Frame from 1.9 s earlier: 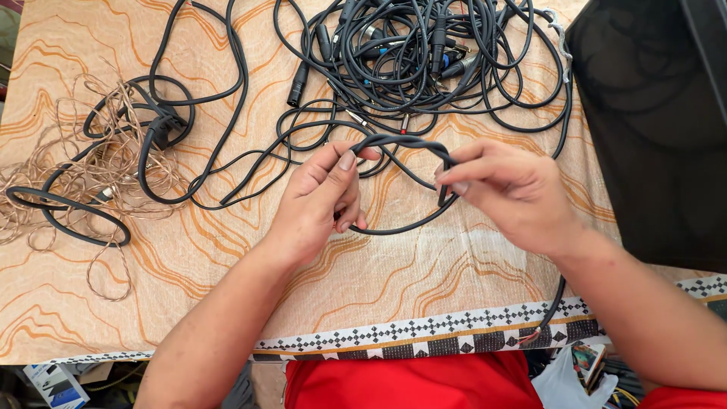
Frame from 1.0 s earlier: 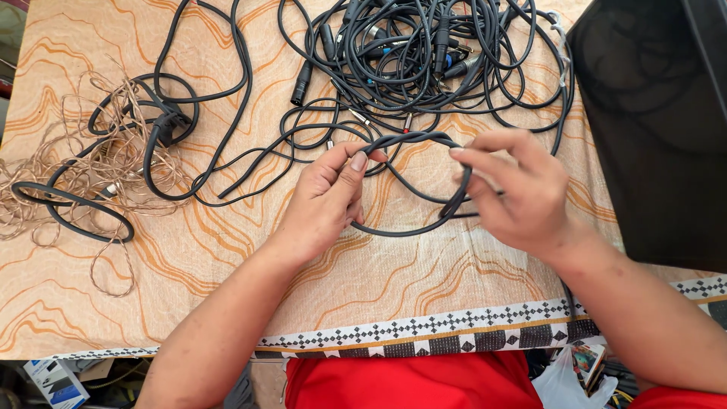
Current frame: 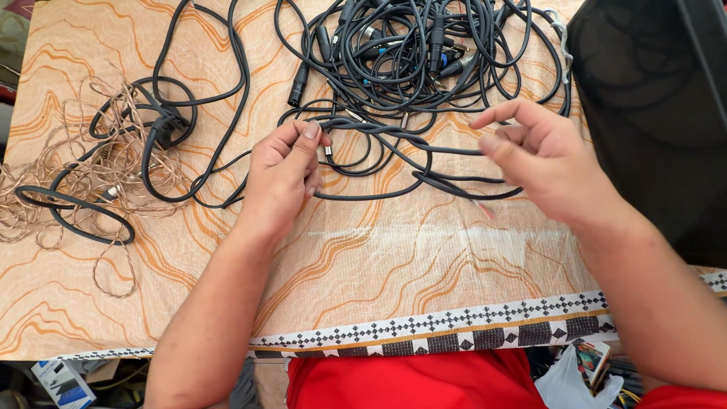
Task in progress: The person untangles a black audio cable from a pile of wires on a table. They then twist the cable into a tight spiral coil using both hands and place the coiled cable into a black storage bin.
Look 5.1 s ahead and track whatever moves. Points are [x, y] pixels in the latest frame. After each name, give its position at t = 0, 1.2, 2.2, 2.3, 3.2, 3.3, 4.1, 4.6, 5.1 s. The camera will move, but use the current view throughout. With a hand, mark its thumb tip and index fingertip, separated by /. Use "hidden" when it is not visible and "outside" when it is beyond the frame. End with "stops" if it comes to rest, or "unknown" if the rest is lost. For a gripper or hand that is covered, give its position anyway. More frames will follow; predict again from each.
black audio cable with gold jack plug: [407, 141] [414, 149] [414, 131] [415, 128] [421, 129] [425, 125] [415, 185] [412, 200] [411, 199]
left hand: [313, 126]/[326, 145] [325, 140]/[337, 153] [340, 157]/[358, 163] [340, 154]/[356, 163] [344, 160]/[367, 160] [349, 169]/[372, 156] [393, 212]/[400, 170] [402, 210]/[408, 196] [393, 208]/[408, 193]
right hand: [483, 139]/[475, 126] [515, 276]/[460, 169] [478, 151]/[472, 127] [474, 151]/[466, 128] [475, 140]/[472, 120] [483, 132]/[481, 113] [447, 189]/[440, 171] [430, 205]/[426, 190] [422, 238]/[422, 165]

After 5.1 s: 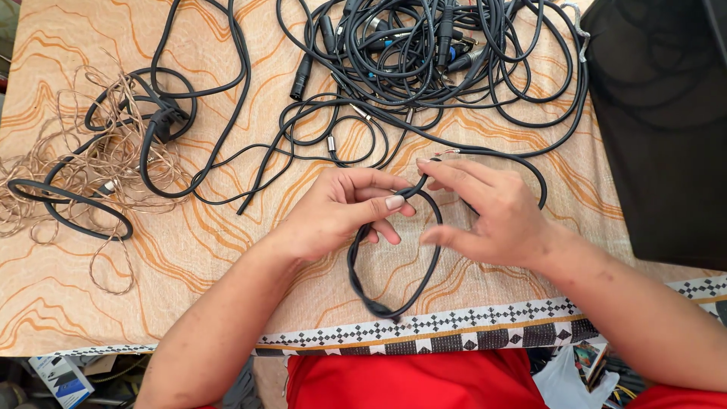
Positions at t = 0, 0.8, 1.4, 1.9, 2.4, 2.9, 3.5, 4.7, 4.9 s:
black audio cable with gold jack plug: [413, 195] [413, 196] [415, 194] [412, 196] [411, 189] [442, 173] [406, 172] [390, 109] [400, 104]
left hand: [395, 204]/[410, 189] [411, 220]/[414, 198] [409, 220]/[414, 190] [402, 201]/[411, 191] [389, 192]/[401, 168] [392, 198]/[401, 195] [322, 126]/[340, 143] [254, 117]/[278, 119] [270, 121]/[293, 124]
right hand: [424, 235]/[425, 161] [439, 201]/[414, 172] [430, 206]/[424, 166] [432, 209]/[426, 192] [421, 220]/[427, 203] [459, 166]/[454, 171] [489, 144]/[467, 148] [509, 150]/[526, 118] [478, 170]/[481, 149]

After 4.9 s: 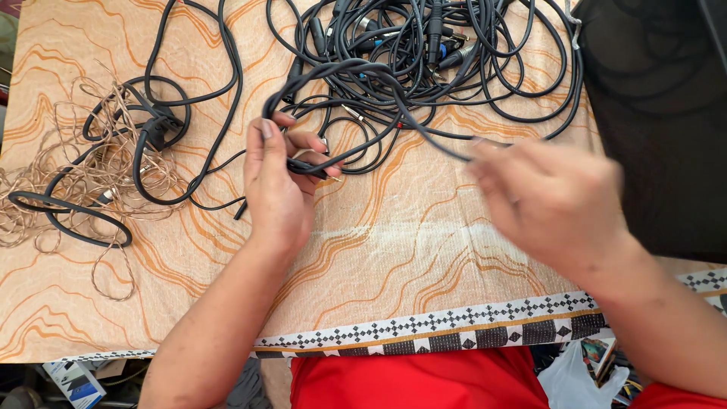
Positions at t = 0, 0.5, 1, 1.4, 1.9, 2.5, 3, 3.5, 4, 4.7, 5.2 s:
black audio cable with gold jack plug: [392, 102] [440, 163] [451, 173] [452, 179] [463, 200] [417, 197] [416, 207] [417, 203] [415, 206] [410, 193] [410, 191]
left hand: [263, 125]/[287, 126] [323, 136]/[348, 143] [371, 169]/[395, 192] [387, 192]/[399, 213] [399, 212]/[404, 174] [397, 207]/[411, 187] [403, 216]/[414, 193] [399, 209]/[409, 193] [400, 214]/[408, 200] [378, 179]/[403, 187] [385, 188]/[405, 176]
right hand: [473, 167]/[476, 146] [454, 173]/[471, 131] [484, 140]/[492, 73] [482, 138]/[493, 80] [466, 157]/[469, 139] [437, 204]/[426, 188] [427, 218]/[418, 201] [442, 200]/[423, 189] [442, 197]/[431, 185] [431, 200]/[416, 158] [438, 192]/[413, 163]

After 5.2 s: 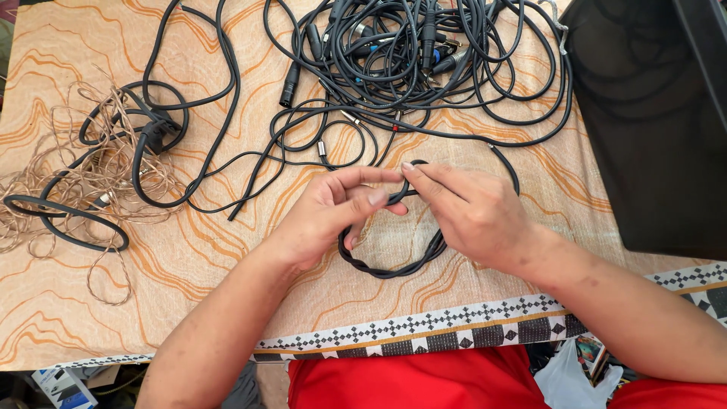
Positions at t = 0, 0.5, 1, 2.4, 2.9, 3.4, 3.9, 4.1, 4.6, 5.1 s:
black audio cable with gold jack plug: [404, 195] [402, 197] [409, 201] [406, 182] [427, 188] [420, 172] [421, 187] [427, 189] [411, 167] [408, 179]
left hand: [381, 192]/[400, 181] [401, 223]/[396, 176] [398, 215]/[405, 173] [375, 180]/[377, 164] [360, 168]/[362, 156] [329, 145]/[340, 163] [329, 146]/[340, 160] [345, 155]/[356, 170] [355, 164]/[393, 189] [354, 164]/[380, 180]
right hand: [432, 196]/[407, 168] [426, 200]/[409, 183] [419, 206]/[420, 191] [422, 209]/[433, 204] [456, 166]/[448, 178] [473, 147]/[450, 166] [456, 182]/[438, 188] [463, 181]/[444, 165] [440, 183]/[440, 169] [442, 189]/[437, 179]

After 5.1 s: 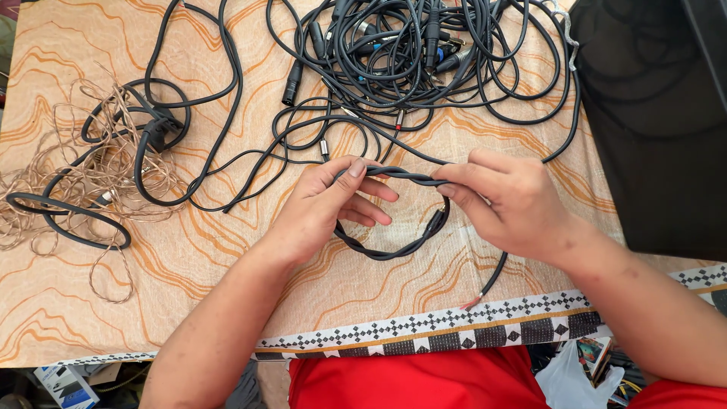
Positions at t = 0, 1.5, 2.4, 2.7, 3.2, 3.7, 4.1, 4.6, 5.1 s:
black audio cable with gold jack plug: [411, 177] [412, 205] [410, 192] [409, 196] [407, 202] [404, 183] [406, 185] [406, 189] [400, 202]
left hand: [357, 162]/[383, 178] [407, 224]/[414, 202] [388, 193]/[413, 195] [395, 203]/[415, 189] [402, 219]/[411, 200] [388, 195]/[399, 179] [393, 201]/[400, 183] [394, 196]/[397, 194] [386, 188]/[394, 202]
right hand: [446, 188]/[440, 177] [430, 206]/[423, 195] [426, 199]/[416, 163] [437, 200]/[409, 175] [437, 200]/[409, 172] [446, 198]/[435, 133] [434, 205]/[421, 156] [430, 207]/[418, 191] [431, 234]/[414, 213]

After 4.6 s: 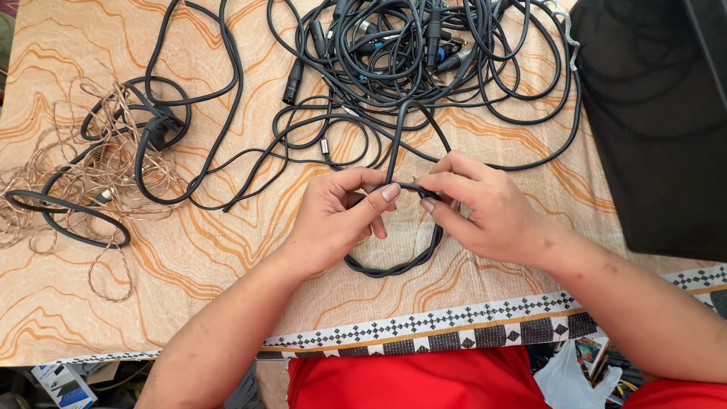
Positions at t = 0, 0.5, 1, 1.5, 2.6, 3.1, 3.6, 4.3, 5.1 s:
black audio cable with gold jack plug: [406, 187] [399, 201] [402, 195] [403, 191] [408, 217] [403, 224] [403, 206] [407, 178] [410, 190]
left hand: [393, 195]/[397, 192] [385, 187]/[394, 201] [384, 190]/[371, 146] [402, 212]/[400, 161] [391, 223]/[407, 201] [393, 233]/[406, 220] [388, 209]/[391, 186] [384, 191]/[386, 177] [389, 189]/[404, 187]
right hand: [430, 206]/[418, 189] [431, 233]/[414, 212] [430, 218]/[410, 197] [438, 202]/[417, 182] [447, 211]/[426, 196] [444, 212]/[420, 192] [430, 198]/[431, 189] [450, 180]/[452, 184] [429, 203]/[432, 186]

